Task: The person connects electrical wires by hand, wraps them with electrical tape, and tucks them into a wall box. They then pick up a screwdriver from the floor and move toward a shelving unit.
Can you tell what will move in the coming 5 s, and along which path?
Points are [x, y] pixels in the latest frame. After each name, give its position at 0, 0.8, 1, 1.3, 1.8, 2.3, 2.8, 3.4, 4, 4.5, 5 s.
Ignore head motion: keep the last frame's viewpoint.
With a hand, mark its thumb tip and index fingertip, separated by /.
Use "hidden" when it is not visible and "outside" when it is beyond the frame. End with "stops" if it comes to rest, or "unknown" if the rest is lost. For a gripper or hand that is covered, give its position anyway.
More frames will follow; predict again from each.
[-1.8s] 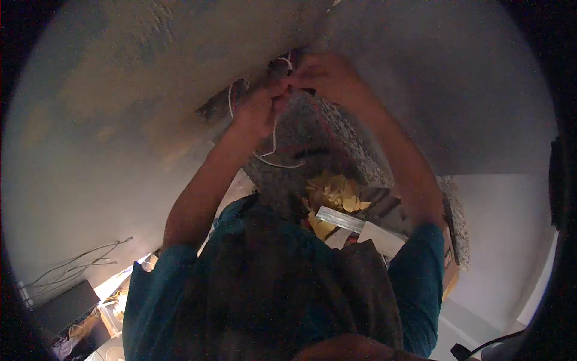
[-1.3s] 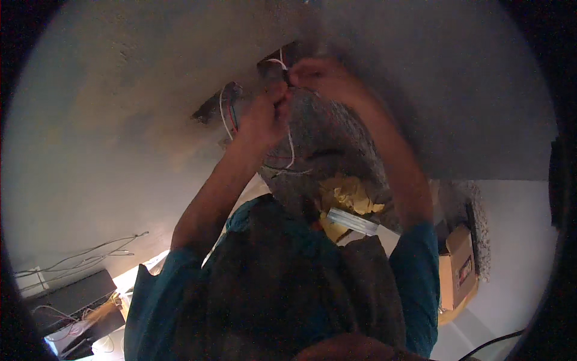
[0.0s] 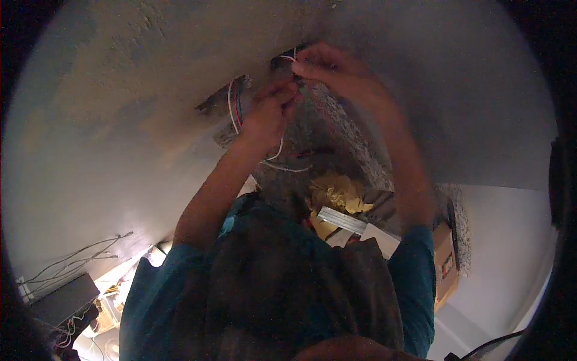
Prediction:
black electrical tape roll: [291, 75] [299, 74] [301, 74] [284, 74] [283, 68] [285, 64] [285, 69] [285, 73] [283, 69] [283, 73] [284, 77]
red, white and green wire bundle with taped splice: [298, 83] [296, 82] [297, 81] [302, 82] [302, 116] [295, 100] [295, 81] [302, 87] [299, 106] [300, 85] [300, 85]
left hand: [293, 100]/[293, 88] [287, 80]/[290, 80] [291, 82]/[294, 83] [293, 82]/[296, 87] [294, 96]/[293, 85] [300, 92]/[301, 82] [286, 81]/[290, 79] [293, 88]/[298, 84] [296, 97]/[297, 88] [296, 97]/[295, 87] [291, 89]/[293, 84]
right hand: [295, 71]/[295, 57] [304, 75]/[301, 75] [300, 75]/[294, 71] [299, 75]/[290, 68] [285, 75]/[287, 58] [286, 74]/[305, 66] [304, 71]/[303, 68] [306, 78]/[302, 66] [287, 79]/[284, 58] [301, 74]/[309, 73] [305, 79]/[303, 79]

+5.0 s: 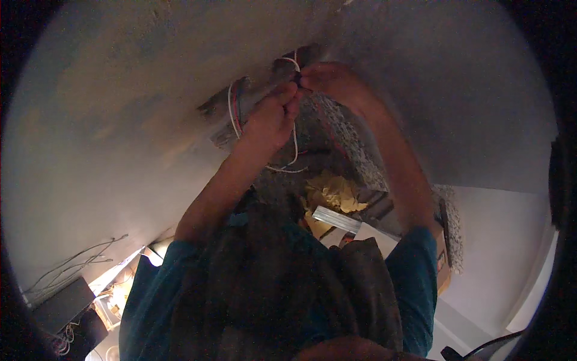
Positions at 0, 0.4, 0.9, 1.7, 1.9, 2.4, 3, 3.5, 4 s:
black electrical tape roll: [282, 78] [282, 81] [285, 77] [280, 81] [279, 82] [276, 84] [316, 90] hidden hidden
red, white and green wire bundle with taped splice: [298, 86] [297, 87] [291, 116] [294, 86] [290, 86] [289, 91] [296, 80] [302, 79] [304, 75]
left hand: [289, 89]/[291, 84] [295, 98]/[294, 93] [288, 107]/[288, 97] [283, 92]/[286, 85] [286, 96]/[288, 89] [286, 106]/[285, 100] [292, 97]/[294, 86] [302, 85]/[305, 84] [308, 73]/[306, 75]
right hand: [303, 80]/[301, 79] [309, 87]/[302, 78] [275, 88]/[284, 68] [302, 86]/[304, 83] [299, 86]/[297, 80] [296, 83]/[297, 68] [297, 93]/[307, 81] [305, 90]/[310, 83] [309, 83]/[317, 79]

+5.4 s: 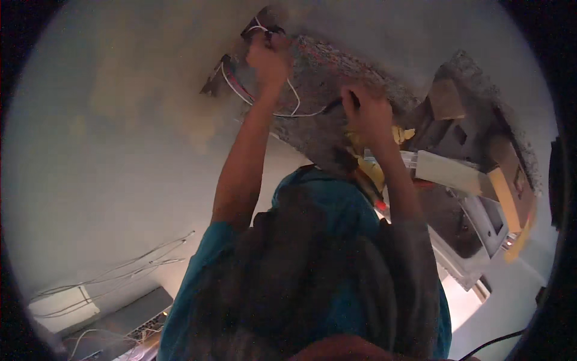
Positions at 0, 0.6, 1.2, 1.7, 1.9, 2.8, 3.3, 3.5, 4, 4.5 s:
red, white and green wire bundle with taped splice: [276, 50] [276, 53] [291, 41] [304, 41] [300, 49] [314, 46] [308, 46] [294, 48] [298, 50] [298, 50]
red, white and green wire bundle: [242, 96] [242, 96] [242, 96] [242, 96] [242, 96] [239, 117] [233, 124] [234, 124] [234, 123] [227, 125]
left hand: [284, 35]/[275, 40] [273, 41]/[279, 40] [281, 32]/[287, 32] [284, 31]/[297, 32] [289, 40]/[299, 42] [270, 139]/[270, 137] [269, 152]/[267, 144] [273, 149]/[270, 143] [275, 148]/[267, 144] [268, 148]/[260, 143]
right hand: [346, 94]/[349, 90] [311, 144]/[302, 135] [320, 146]/[315, 136] [352, 159]/[347, 146] [365, 143]/[356, 129] [309, 56]/[313, 51] [314, 63]/[312, 60] [292, 59]/[295, 37] [225, 57]/[246, 21] [224, 57]/[243, 20]

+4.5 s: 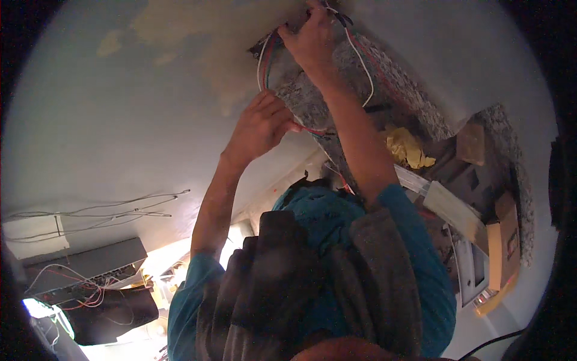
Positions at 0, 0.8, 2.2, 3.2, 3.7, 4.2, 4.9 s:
red, white and green wire bundle: [265, 90] [275, 85] [313, 75] [292, 48] [304, 59] [302, 61] [272, 46]
left hand: [296, 128]/[290, 120] [303, 124]/[300, 118] [308, 84]/[315, 75] [327, 89]/[327, 79] [320, 88]/[324, 79] [300, 72]/[302, 67] [275, 64]/[268, 46]
right hand: [281, 27]/outside [328, 72]/[328, 68] [387, 89]/[375, 73] [270, 81]/[267, 55] [339, 93]/[336, 68] [363, 76]/[348, 62] [299, 46]/[291, 38]

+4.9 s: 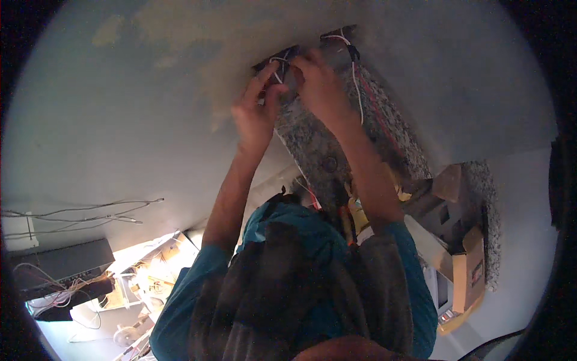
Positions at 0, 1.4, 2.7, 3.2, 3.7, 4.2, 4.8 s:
red, white and green wire bundle: [280, 70] [275, 69] [292, 56] [282, 63] [290, 59] [286, 57] [286, 57]
left hand: [275, 87]/[272, 67] [270, 76]/[269, 68] [275, 77]/[266, 69] [270, 76]/[270, 67] [277, 82]/[270, 70] [333, 113]/[346, 95] [342, 90]/[353, 79]
right hand: [302, 71]/[296, 62] [295, 78]/[292, 68] [309, 79]/[318, 62] [287, 73]/[291, 62] [329, 84]/[337, 65] [348, 114]/[357, 101] [354, 115]/[347, 110]

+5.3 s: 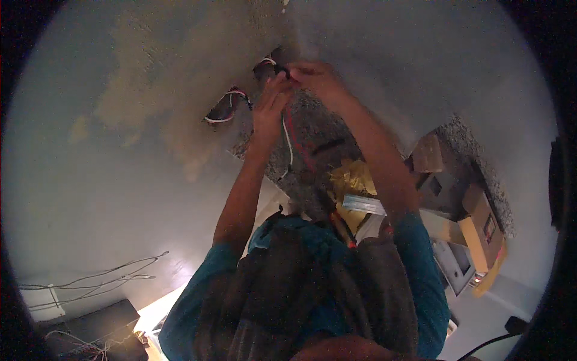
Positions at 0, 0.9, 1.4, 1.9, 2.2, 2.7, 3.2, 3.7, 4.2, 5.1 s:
red, white and green wire bundle with taped splice: [286, 101] [281, 85] [283, 84] [284, 87] [281, 86] [278, 83] [288, 85] [291, 93] [294, 101] [280, 87]
left hand: [289, 101]/[294, 90] [285, 101]/[287, 93] [274, 81]/[277, 75] [269, 86]/[277, 78] [266, 89]/[274, 85] [271, 93]/[277, 92] [276, 87]/[281, 83] [283, 110]/[270, 103] [300, 104]/[305, 102] [280, 98]/[286, 100]
right hand: [290, 72]/[287, 72] [282, 63]/[280, 60] [283, 68]/[277, 61] [276, 60]/[294, 54] [275, 61]/[291, 55] [290, 61]/[293, 59] [291, 60]/[291, 54] [280, 79]/[288, 67] [284, 73]/[283, 71] [282, 72]/[281, 66]

